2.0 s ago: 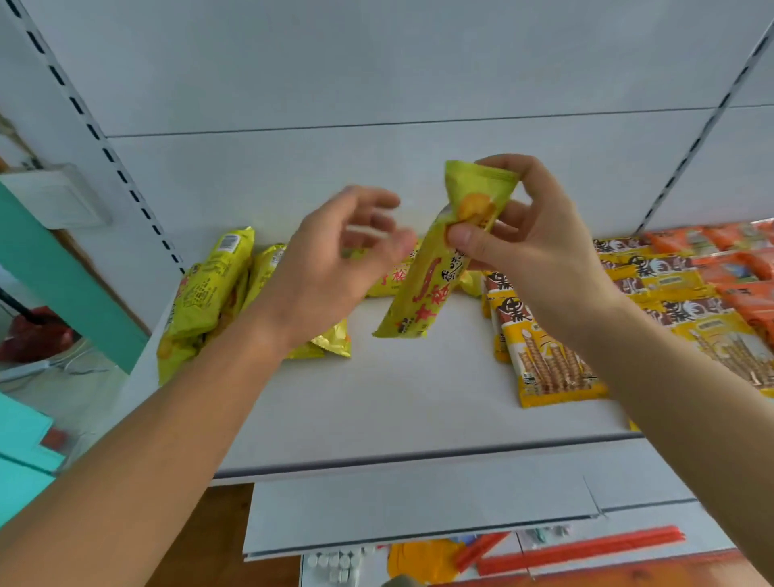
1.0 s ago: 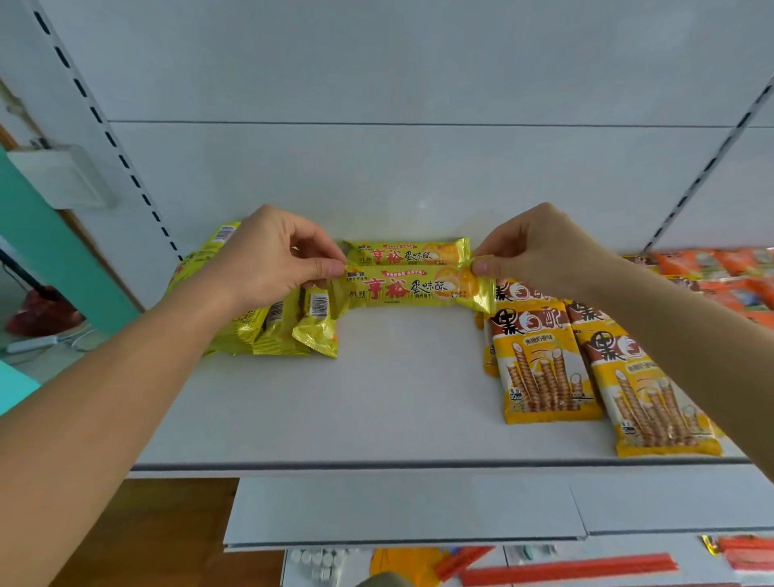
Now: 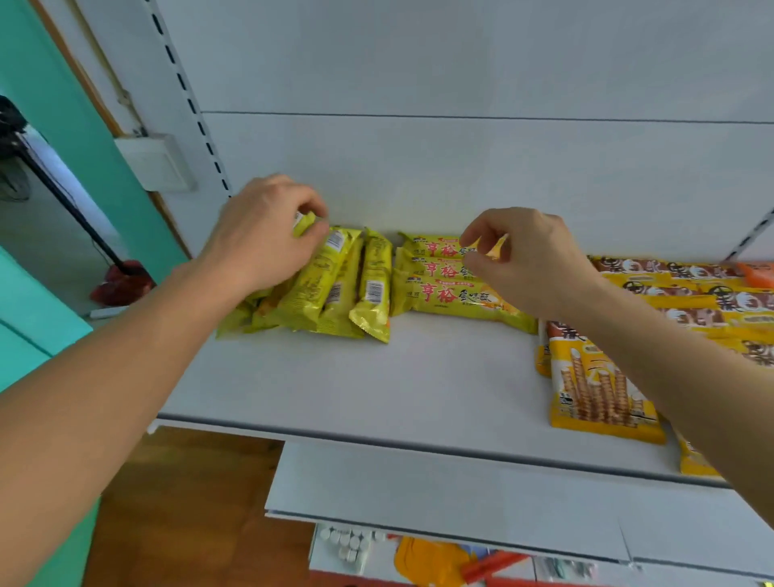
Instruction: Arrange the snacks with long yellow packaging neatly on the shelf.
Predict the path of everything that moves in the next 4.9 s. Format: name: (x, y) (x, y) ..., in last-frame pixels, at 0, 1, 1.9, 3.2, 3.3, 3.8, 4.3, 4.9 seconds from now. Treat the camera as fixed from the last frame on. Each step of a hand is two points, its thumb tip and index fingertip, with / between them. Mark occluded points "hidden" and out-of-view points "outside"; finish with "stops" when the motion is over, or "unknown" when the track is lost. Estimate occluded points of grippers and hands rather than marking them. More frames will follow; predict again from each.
long yellow snack pack: (290, 236) (228, 247) (423, 222) (393, 268) stops
long yellow snack pack: (319, 277) (305, 260) (473, 243) (429, 236) stops
long yellow snack pack: hidden hidden hidden (252, 338) (250, 349) (242, 357) (220, 395) (247, 394)
long yellow snack pack: hidden hidden hidden hidden hidden (198, 369) (168, 407) (192, 409)
long yellow snack pack: hidden hidden hidden (293, 268) (291, 280) (287, 296) (290, 341) (308, 342)
long yellow snack pack: (343, 294) (343, 294) (343, 294) (302, 279) (302, 285) (303, 298) (304, 353) (316, 352)
long yellow snack pack: (375, 286) (375, 286) (375, 286) (332, 265) (331, 275) (334, 290) (343, 345) (355, 345)
left hand: (325, 226)/(316, 214) (269, 260)/(274, 248) (380, 239)/(401, 211) (285, 280)/(289, 250) (284, 290)/(288, 257) (271, 299)/(291, 269) (253, 359)/(296, 319) (280, 360)/(310, 319)
right hand: (463, 253)/(457, 247) (288, 281)/(312, 250) (499, 256)/(503, 212) (285, 311)/(322, 297) (287, 318)/(321, 302) (294, 319)/(326, 310) (280, 380)/(327, 338) (291, 376)/(340, 337)

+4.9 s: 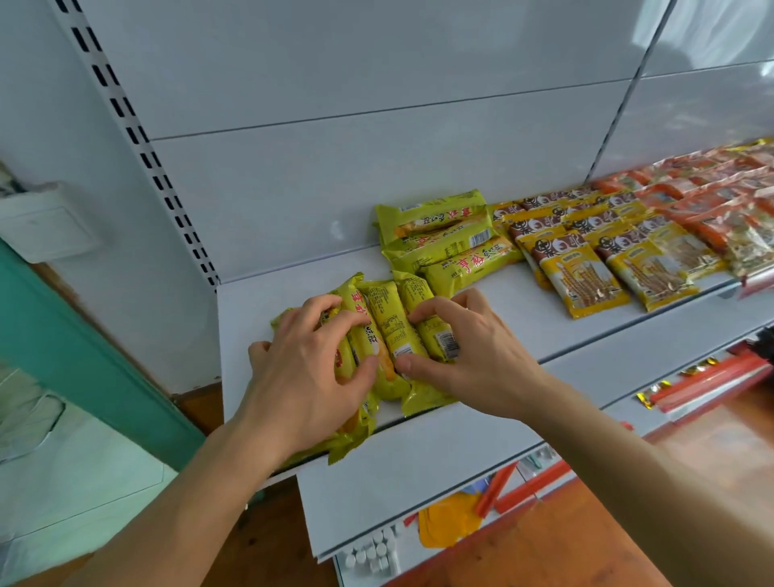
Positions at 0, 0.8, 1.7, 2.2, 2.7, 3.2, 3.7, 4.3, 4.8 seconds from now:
long yellow snack pack: (351, 405) (293, 362) (171, 418) (213, 442) (231, 372) (273, 204) (309, 212) (306, 235) (323, 249)
long yellow snack pack: (302, 448) (255, 409) (179, 364) (223, 366) (196, 324) (244, 293) (188, 275) (196, 283) (249, 239)
long yellow snack pack: (368, 339) (320, 322) (250, 325) (294, 341) (355, 391) (362, 393) stops
long yellow snack pack: (399, 336) (351, 318) (284, 316) (304, 304) (340, 356) (359, 352) stops
long yellow snack pack: (428, 317) (384, 298) (311, 275) (318, 278) (322, 331) (353, 321) stops
left hand: (378, 355)/(369, 315) (318, 336)/(260, 291) (192, 322)/(198, 300) (244, 333)/(259, 301) (208, 277)/(256, 278) (225, 185)/(173, 186) (224, 211)/(226, 212) (238, 247)/(227, 245) (261, 259)/(255, 266)
right hand: (396, 363)/(409, 317) (354, 325)/(371, 286) (250, 327)/(282, 274) (284, 356)/(317, 294) (406, 380)/(330, 329) (320, 239)/(311, 200) (364, 213)/(346, 209) (363, 214)/(354, 215) (383, 210)/(370, 215)

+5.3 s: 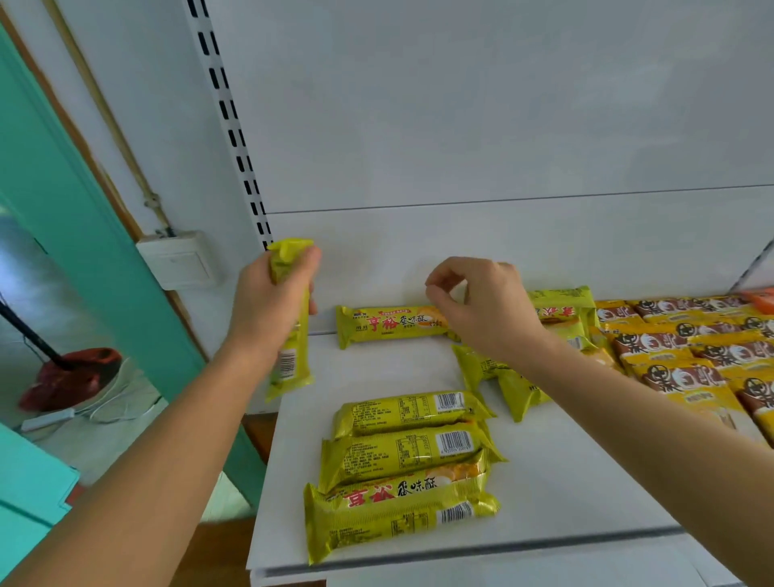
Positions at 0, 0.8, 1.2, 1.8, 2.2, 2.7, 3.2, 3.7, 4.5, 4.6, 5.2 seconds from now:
long yellow snack pack: (559, 301) (559, 301) (559, 301) (559, 301) (559, 301) (559, 301) (559, 301) (531, 301) (417, 298) (413, 307) (392, 363)
long yellow snack pack: (290, 317) (387, 332) (402, 339) (383, 302) (387, 337) (391, 343) (395, 346) stops
left hand: (307, 246)/(311, 271) (307, 312)/(328, 301) (330, 341)/(310, 305) (317, 292)/(312, 287) (327, 330)/(325, 332) (336, 335)/(334, 337) (344, 332)/(339, 333) (373, 314)/(379, 317) (355, 302)/(363, 305) (343, 300)/(356, 303) (327, 350)/(329, 361)
right hand: (433, 287)/(427, 290) (480, 338)/(470, 320) (488, 333)/(505, 310) (470, 276)/(466, 281) (455, 308)/(452, 311) (458, 315)/(455, 317) (466, 316)/(463, 311) (520, 311)/(496, 282) (509, 271)/(486, 269) (490, 279)/(480, 276) (460, 336)/(466, 339)

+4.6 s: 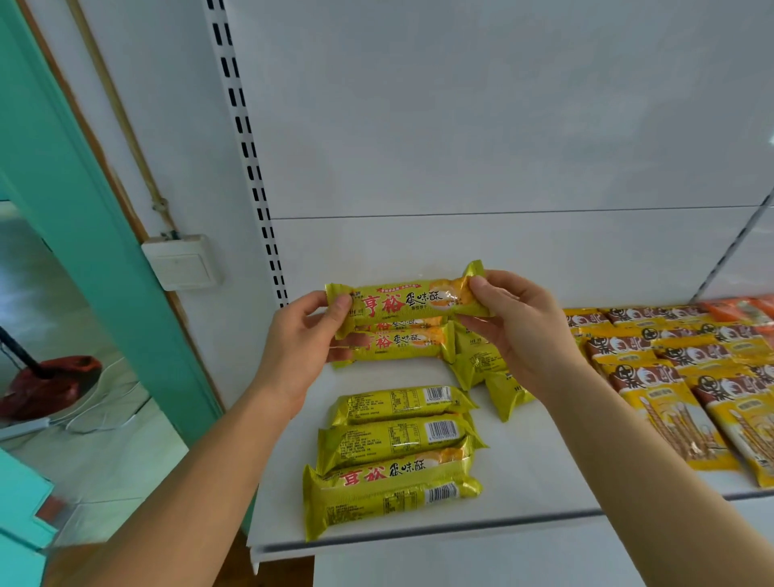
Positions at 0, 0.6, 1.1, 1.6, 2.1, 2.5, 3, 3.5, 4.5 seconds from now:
long yellow snack pack: (408, 300) (386, 353) (391, 368) stops
long yellow snack pack: (398, 439) (398, 439) (398, 439) (398, 439) (398, 439) (398, 439) (398, 439) (398, 439) (400, 373)
long yellow snack pack: (400, 403) (400, 403) (400, 403) (400, 402) (396, 353) (393, 344) (392, 392) (396, 396) (404, 402)
left hand: (341, 299)/(353, 301) (323, 347)/(325, 358) (335, 361)/(331, 360) (345, 420)/(349, 398) (331, 347)/(332, 330) (322, 329)/(327, 325) (325, 378)/(324, 361) (332, 383)/(324, 361) (324, 377)/(325, 384)
right hand: (475, 282)/(466, 280) (447, 336)/(453, 338) (443, 352)/(457, 348) (485, 416)/(443, 390) (469, 328)/(465, 321) (465, 324)/(469, 325) (458, 370)/(462, 352) (462, 372)/(467, 353) (483, 350)/(481, 362)

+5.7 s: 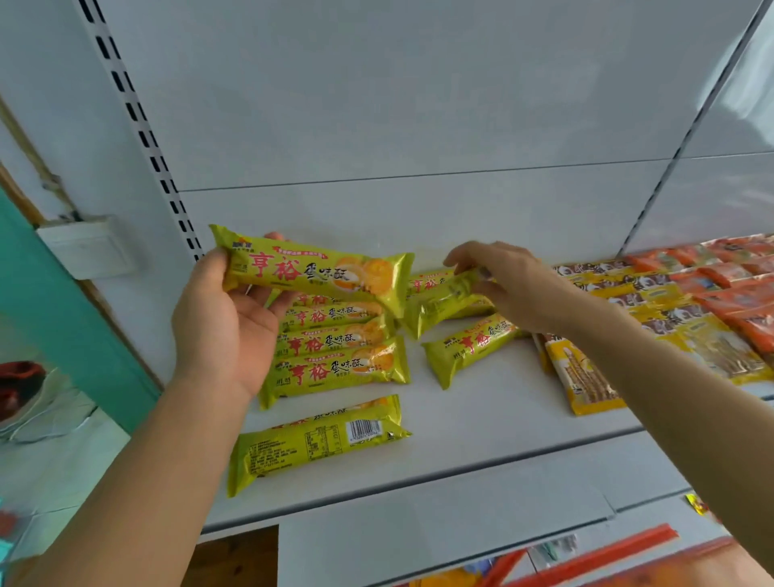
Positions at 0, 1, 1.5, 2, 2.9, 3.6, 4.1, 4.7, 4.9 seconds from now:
long yellow snack pack: (474, 345) (467, 343) (437, 321) (471, 322) stops
long yellow snack pack: (450, 299) (356, 241) (346, 272) (401, 260) (490, 268) (480, 271) (425, 246) (449, 263) (454, 260)
long yellow snack pack: (311, 269) (337, 299) (333, 328) (401, 328) (352, 324) (352, 327) (334, 309) (327, 326) (328, 325)
left hand: (236, 251)/(257, 244) (359, 213)/(348, 212) (340, 244)/(335, 242) (391, 252)/(388, 251) (408, 258)/(397, 245) (403, 253)/(403, 236) (375, 231)/(376, 217) (368, 242)/(372, 228) (370, 239)/(373, 226)
right hand: (480, 283)/(449, 263) (479, 353)/(452, 321) (448, 337)/(434, 301) (456, 316)/(455, 268) (549, 246)/(539, 262) (545, 259)/(544, 258) (528, 263)/(513, 266) (514, 251)/(503, 251) (518, 244)/(506, 256)

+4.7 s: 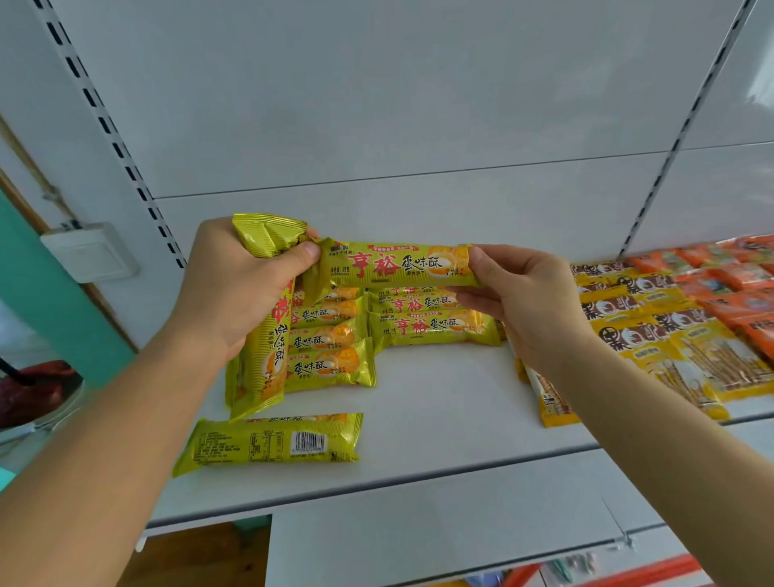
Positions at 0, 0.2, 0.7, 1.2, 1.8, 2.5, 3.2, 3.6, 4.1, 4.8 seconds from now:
long yellow snack pack: (393, 264) (396, 261) (396, 269) (401, 285) (430, 315) (435, 349) (460, 348) stops
long yellow snack pack: (269, 327) (268, 326) (258, 328) (273, 334) (275, 368) (367, 311) (283, 281) (272, 331) (281, 389) (289, 401)
left hand: (313, 244)/(315, 230) (313, 241)/(313, 228) (306, 249)/(308, 236) (319, 261)/(321, 254) (354, 313)/(349, 316) (362, 347)/(353, 335) (199, 211)/(250, 200) (181, 332)/(186, 324) (204, 381)/(210, 388) (221, 390)/(213, 416)
right hand: (472, 251)/(462, 252) (474, 245)/(464, 257) (483, 251)/(485, 268) (480, 277)/(484, 268) (493, 294)/(502, 298) (490, 332)/(483, 313) (333, 323)/(340, 301) (358, 314)/(354, 312) (363, 368)/(361, 375) (370, 374)/(374, 363)

